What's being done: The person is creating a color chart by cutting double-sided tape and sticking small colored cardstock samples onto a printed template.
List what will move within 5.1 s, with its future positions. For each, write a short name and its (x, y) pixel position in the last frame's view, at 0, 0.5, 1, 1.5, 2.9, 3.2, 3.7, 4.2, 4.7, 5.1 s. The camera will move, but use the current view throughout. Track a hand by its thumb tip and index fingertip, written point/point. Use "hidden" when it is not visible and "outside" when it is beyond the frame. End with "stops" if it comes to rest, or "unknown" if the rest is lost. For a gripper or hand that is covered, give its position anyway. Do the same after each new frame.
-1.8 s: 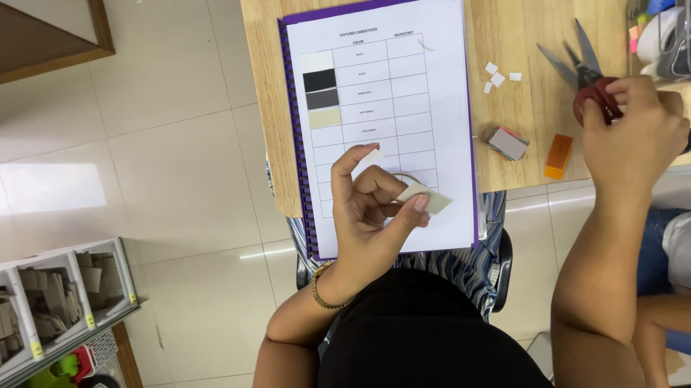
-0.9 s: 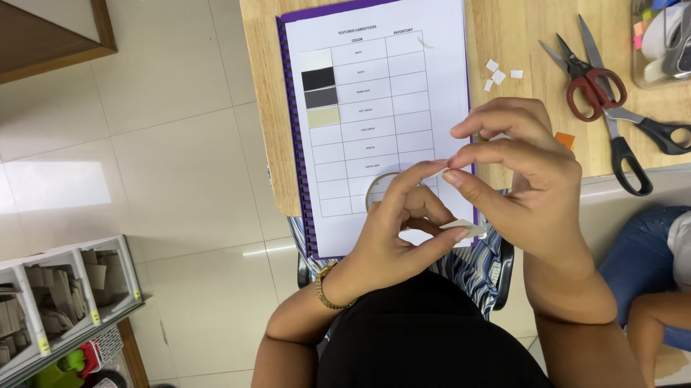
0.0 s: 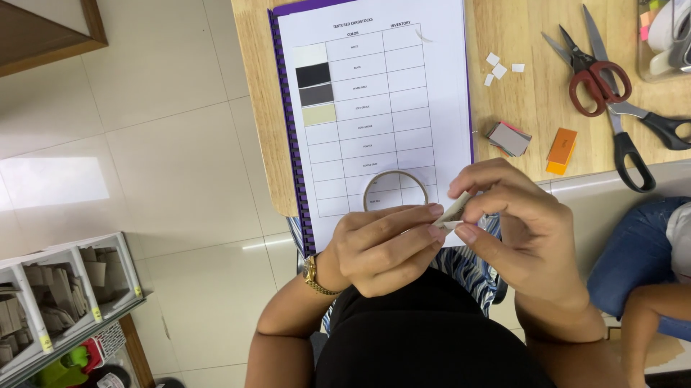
beige cardstock swatch: (453, 209) (454, 210) (453, 206) (461, 200) (457, 181) (446, 189) (445, 196) (441, 195) (432, 180) (382, 175)
small white piece of double-sided tape: (450, 224) (455, 216) (454, 213) (453, 204) (459, 185) hidden hidden hidden hidden (515, 52)
left hand: (438, 226)/(434, 242) (440, 223)/(436, 243) (442, 223)/(423, 182) (437, 213)/(431, 180) (452, 205)/(436, 154) (443, 199)/(449, 168) (437, 198)/(452, 169) (440, 199)/(446, 169) (416, 196)/(423, 152) (364, 186)/(362, 184)
right hand: (458, 222)/(466, 226) (451, 213)/(465, 223) (451, 216)/(468, 219) (449, 212)/(499, 178) (461, 191)/(468, 179) (458, 185)/(455, 183) (460, 186)/(450, 188) (459, 187)/(448, 190) (462, 163)/(464, 173) (547, 51)/(528, 51)

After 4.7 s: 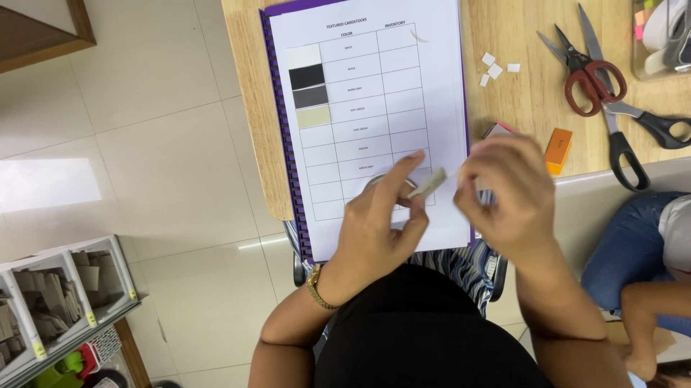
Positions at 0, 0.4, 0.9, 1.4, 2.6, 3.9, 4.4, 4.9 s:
beige cardstock swatch: (429, 184) (381, 180) (380, 208) (338, 126) (322, 142) (325, 137) (326, 142) (322, 131)
left hand: (413, 200)/(419, 157) (361, 192)/(358, 190) (359, 218)/(357, 226) (276, 144)/(273, 134) (296, 148)/(303, 137) (295, 143)/(300, 132) (303, 151)/(319, 144) (304, 158)/(318, 138)
right hand: (459, 167)/(461, 177) (542, 51)/(523, 51) (384, 231)/(392, 208) (341, 131)/(335, 118) (324, 143)/(321, 137) (338, 141)/(329, 131) (337, 161)/(331, 149) (338, 156)/(330, 139)

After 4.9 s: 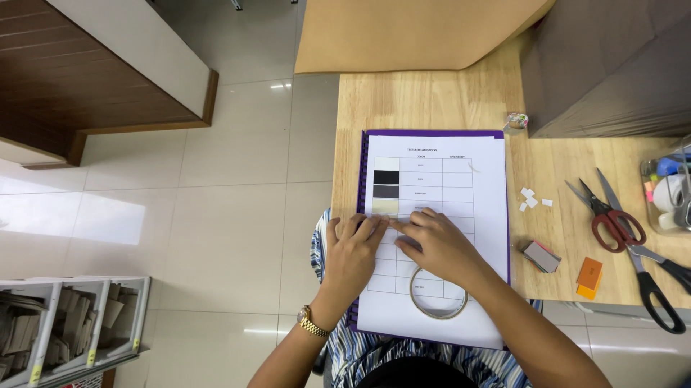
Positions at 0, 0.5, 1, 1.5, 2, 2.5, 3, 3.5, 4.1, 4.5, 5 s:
left hand: (370, 236)/(384, 224) (368, 239)/(384, 227) (370, 238)/(386, 228) (360, 236)/(366, 227) (353, 233)/(356, 224) (343, 246)/(350, 238) (338, 243)/(343, 237) (347, 242)/(351, 231) (378, 245)/(364, 210) (395, 214)/(378, 177) (410, 210)/(397, 172)
right hand: (398, 241)/(393, 227) (395, 236)/(391, 229) (406, 243)/(398, 231) (425, 260)/(420, 248) (428, 256)/(423, 249) (470, 335)/(488, 306) (447, 309)/(458, 282) (397, 330)/(406, 302) (398, 344)/(398, 314) (548, 364)/(529, 359) (503, 296)/(490, 291)

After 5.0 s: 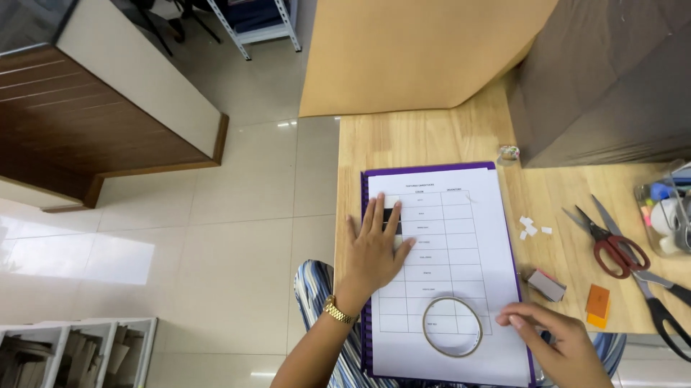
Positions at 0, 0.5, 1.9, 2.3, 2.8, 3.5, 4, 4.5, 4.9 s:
left hand: (415, 238)/(400, 202) (419, 245)/(399, 203) (393, 237)/(388, 212) (391, 235)/(385, 213) (372, 226)/(368, 206) (373, 229)/(366, 203) stops
right hand: (514, 321)/(501, 317) (479, 241)/(478, 228) (546, 206)/(547, 203) (563, 259)/(563, 248) (551, 300)/(549, 267) (563, 295)/(561, 294) (572, 295)/(563, 297) (561, 294)/(556, 303) (549, 291)/(555, 283)

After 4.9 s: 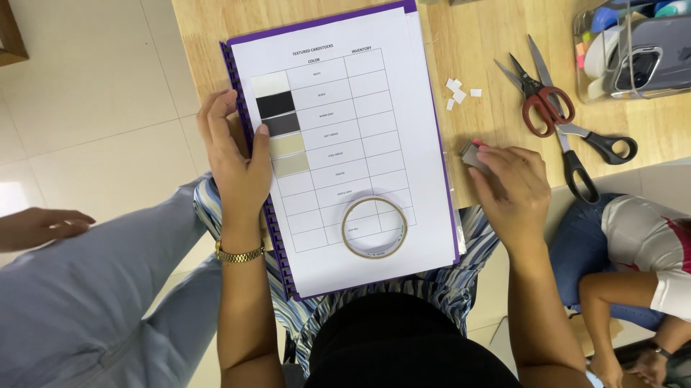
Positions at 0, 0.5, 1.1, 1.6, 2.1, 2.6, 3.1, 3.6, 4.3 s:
gray cardstock swatch: hidden hidden hidden hidden hidden (476, 159) (481, 165) (478, 157) (501, 162)
left hand: (261, 129)/(238, 95) (262, 132)/(238, 98) (257, 132)/(237, 100) (256, 132)/(237, 101) (257, 134)/(237, 101) (410, 161)/(429, 143) (459, 172)/(479, 146) (465, 167)/(484, 148) (485, 167)/(500, 147)
right hand: (473, 164)/(480, 155) (470, 167)/(478, 150) (470, 172)/(476, 146) (496, 167)/(495, 164) (492, 168)/(488, 170) (490, 166)/(484, 175) (473, 171)/(496, 150) (477, 170)/(499, 149) (503, 174)/(527, 153)

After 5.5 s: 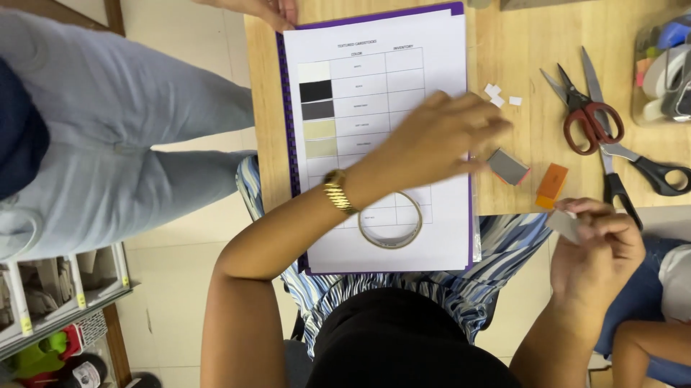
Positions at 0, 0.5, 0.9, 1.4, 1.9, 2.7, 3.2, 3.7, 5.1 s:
printed color chart sheet: (380, 140) (389, 160) (387, 208) (401, 231) (392, 217) (385, 176) (383, 133) (379, 123) (379, 123)
roll of double-sided tape: (390, 220) (390, 220) (390, 220) (425, 287) (421, 278) (405, 239) (403, 193) stops
gray cardstock swatch: (565, 225) hidden hidden hidden hidden hidden hidden (455, 283) (404, 247)
left hand: (486, 166)/(504, 133) (368, 78)/(352, 39) (364, 128)/(346, 93) (365, 159)/(346, 124) (357, 152)/(333, 110) (323, 97)/(319, 64) (330, 89)/(323, 51) (417, 235)/(421, 177) (375, 256)/(381, 264)
right hand: (577, 231)/(587, 237) (468, 268)/(456, 256) (424, 321)/(426, 320) (439, 301)/(448, 291) (432, 288)/(434, 281) (416, 253)/(414, 271) (422, 224)/(418, 218) (436, 286)/(427, 257) (421, 238)/(430, 248)

